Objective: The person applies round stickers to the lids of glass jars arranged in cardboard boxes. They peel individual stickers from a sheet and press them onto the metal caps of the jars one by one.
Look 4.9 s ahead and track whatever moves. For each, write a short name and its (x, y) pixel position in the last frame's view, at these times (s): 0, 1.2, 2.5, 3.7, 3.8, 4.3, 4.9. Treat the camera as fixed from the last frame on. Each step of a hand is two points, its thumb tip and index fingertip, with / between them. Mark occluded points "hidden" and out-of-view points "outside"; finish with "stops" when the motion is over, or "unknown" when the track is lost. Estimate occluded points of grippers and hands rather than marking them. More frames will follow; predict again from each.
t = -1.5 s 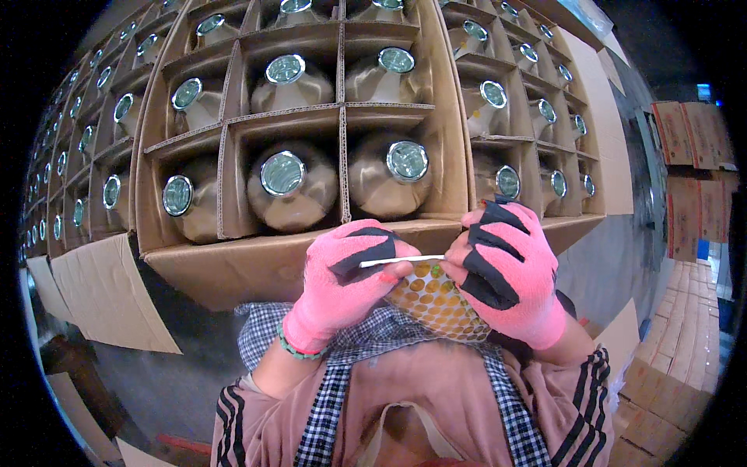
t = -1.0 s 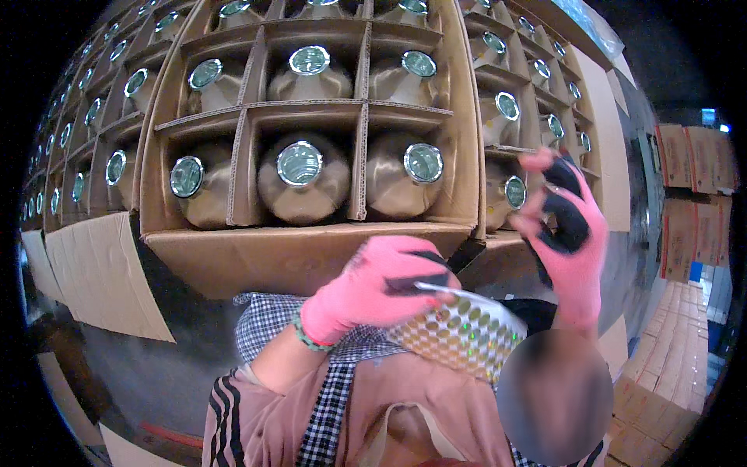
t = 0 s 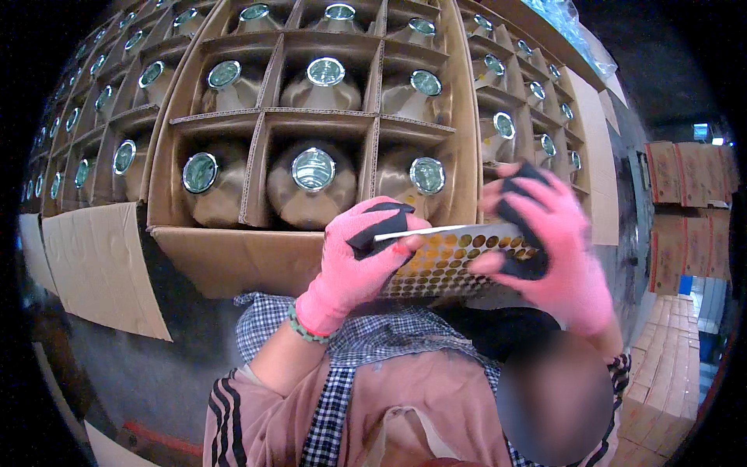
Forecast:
sheet of round gold stickers: (449, 263) (472, 295) (404, 224) (436, 253) (436, 251) (483, 275) (502, 276)
left hand: (419, 241)/(420, 225) (466, 274)/(459, 253) (378, 205)/(392, 192) (413, 188)/(414, 158) (414, 191)/(411, 157) (452, 238)/(457, 225) (400, 210)/(436, 242)
right hand: (498, 241)/(502, 204) (354, 192)/(353, 182) (431, 201)/(423, 177) (217, 190)/(211, 180) (217, 189)/(211, 179) (557, 98)/(560, 51) (457, 273)/(457, 256)

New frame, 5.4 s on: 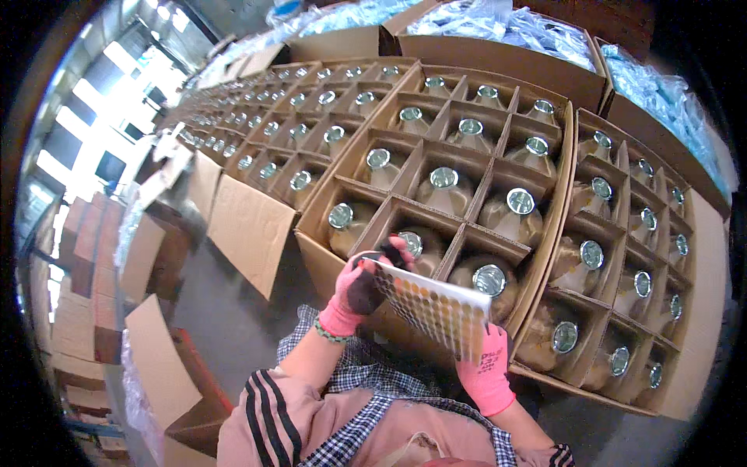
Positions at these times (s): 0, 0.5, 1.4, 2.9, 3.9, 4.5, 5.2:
sheet of round gold stickers: (434, 311) (287, 273) (274, 215) (359, 255) (351, 247) (348, 248) (370, 263)
left hand: (362, 263)/(387, 262) (248, 252)/(256, 254) (235, 175)/(253, 180) (341, 225)/(357, 229) (357, 241)/(370, 236) (355, 240)/(368, 237) (355, 234)/(369, 237)
right hand: (461, 347)/(464, 327) (460, 350)/(466, 318) (490, 350)/(495, 331) (362, 268)/(382, 245) (357, 241)/(355, 223) (359, 240)/(354, 229) (520, 205)/(533, 205)

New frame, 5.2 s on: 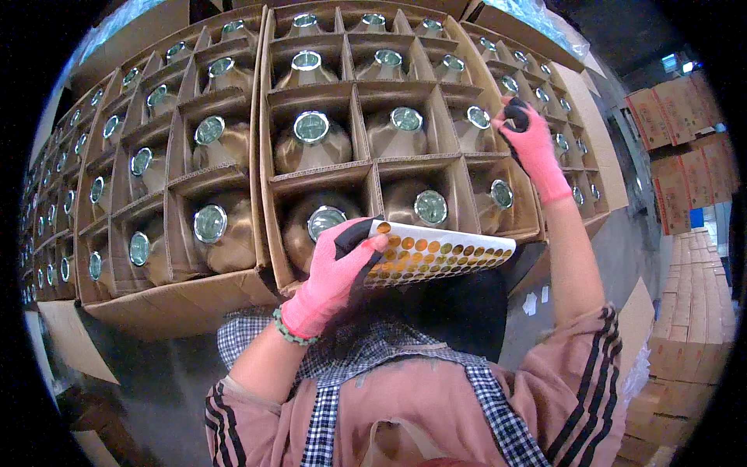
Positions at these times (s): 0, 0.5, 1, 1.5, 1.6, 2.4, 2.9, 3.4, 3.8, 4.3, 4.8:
sheet of round gold stickers: (438, 256) (434, 256) (413, 250) (402, 260) (398, 257) (402, 247) (434, 259) (432, 249) (425, 239) (423, 254) (432, 252)
round gold sticker: (383, 228) (381, 226) (381, 220) (390, 223) (390, 221) hidden hidden hidden (396, 143) stops
left hand: (382, 240)/(387, 233) (382, 239)/(385, 233) (378, 235)/(385, 228) (383, 237)/(385, 222) (384, 238)/(387, 223) (381, 229)/(390, 220) (403, 247)/(407, 237) (390, 237)/(397, 226) (376, 222)/(381, 204) (383, 248)/(372, 217) (362, 229)/(364, 219)
right hand: (497, 123)/(504, 119) (477, 132)/(470, 125) (433, 222)/(433, 188) (400, 229)/(409, 213) (401, 226)/(408, 212) (410, 228)/(409, 211) (405, 141)/(403, 131) (415, 115)/(410, 97) (478, 225)/(487, 214) (486, 240)/(490, 207) (490, 237)/(496, 214)

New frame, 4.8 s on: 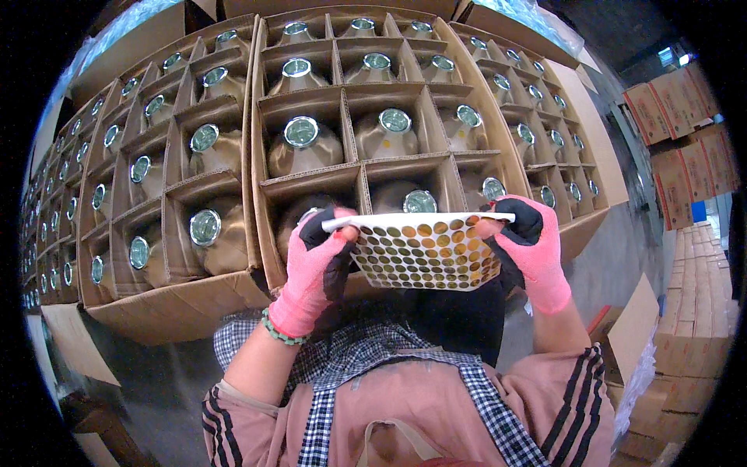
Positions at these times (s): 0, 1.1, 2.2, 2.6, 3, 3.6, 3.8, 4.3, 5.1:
sheet of round gold stickers: (423, 250) (419, 259) (421, 248) (421, 250) (417, 246) (427, 304) (424, 305) (424, 306) (414, 234)
round gold sticker: hidden hidden hidden hidden (483, 203) hidden hidden hidden (297, 160)
left hand: (351, 228)/(354, 219) (353, 240)/(358, 226) (346, 233)/(350, 227) (352, 233)/(357, 228) (347, 225)/(354, 221) (394, 268)/(398, 257) (397, 271)/(402, 259) (398, 262)/(405, 255) (356, 225)/(358, 218)
right hand: (482, 233)/(488, 209) (475, 227)/(473, 211) (486, 217)/(492, 194) (493, 218)/(497, 205) (494, 218)/(491, 203) (357, 148)/(354, 135) (304, 162)/(305, 148) (306, 152)/(292, 137) (470, 197)/(482, 181)

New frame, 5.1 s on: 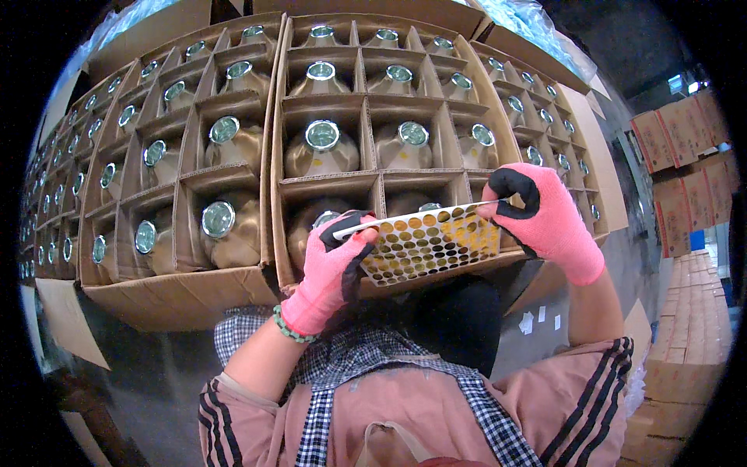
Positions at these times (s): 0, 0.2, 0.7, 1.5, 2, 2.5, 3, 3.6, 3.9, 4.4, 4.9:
sheet of round gold stickers: (430, 244) (433, 244) (432, 238) (439, 238) (441, 258) (445, 258) (432, 243) (425, 245) (429, 242) (422, 238) (430, 239)
left hand: (373, 231)/(374, 225) (372, 229)/(372, 222) (368, 226)/(372, 220) (372, 229)/(374, 224) (386, 238)/(386, 229) (392, 240)/(393, 231) (386, 238)/(388, 227) (379, 230)/(380, 221) (378, 226)/(382, 220) stops
right hand: (486, 213)/(497, 199) (487, 211)/(496, 198) (492, 206)/(491, 192) (505, 154)/(510, 144) (458, 91)/(461, 84) (457, 85)/(450, 82) (481, 206)/(485, 164) (484, 225)/(492, 207) (481, 218)/(481, 203) (484, 218)/(477, 204) (496, 181)/(497, 176)

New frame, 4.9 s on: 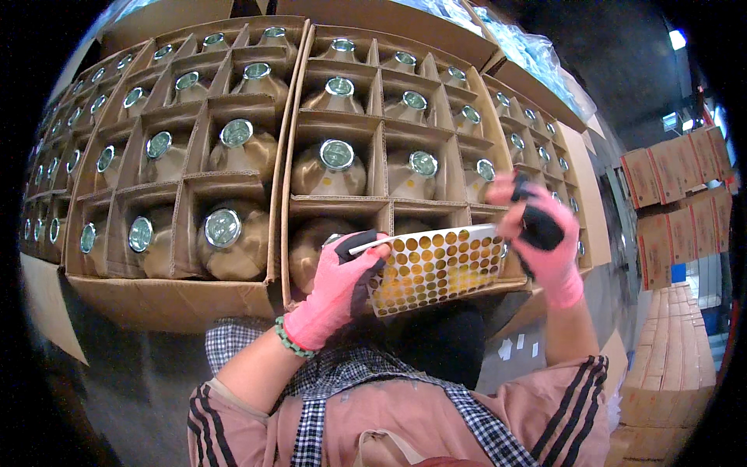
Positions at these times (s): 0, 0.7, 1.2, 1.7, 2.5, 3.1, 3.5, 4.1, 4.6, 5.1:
sheet of round gold stickers: (437, 269) (437, 264) (435, 259) (424, 259) (430, 265) (440, 268) (431, 272) (440, 277) (429, 263) (428, 281)
left hand: (386, 248)/(389, 241) (396, 246)/(398, 240) (392, 245)/(394, 238) (383, 243)/(386, 235) (382, 244)/(386, 237) (394, 248)/(397, 237) (410, 254)/(411, 246) (418, 257)/(421, 248) (388, 245)/(392, 235) (395, 270)/(394, 259)
right hand: (506, 222)/(509, 219) (411, 115)/(406, 104) (424, 95)/(431, 89) (467, 228)/(478, 214) (470, 237)/(471, 224) (432, 131)/(429, 110) (336, 104)/(341, 89) (328, 82)/(331, 64) (472, 236)/(478, 209) (477, 264)/(486, 257)

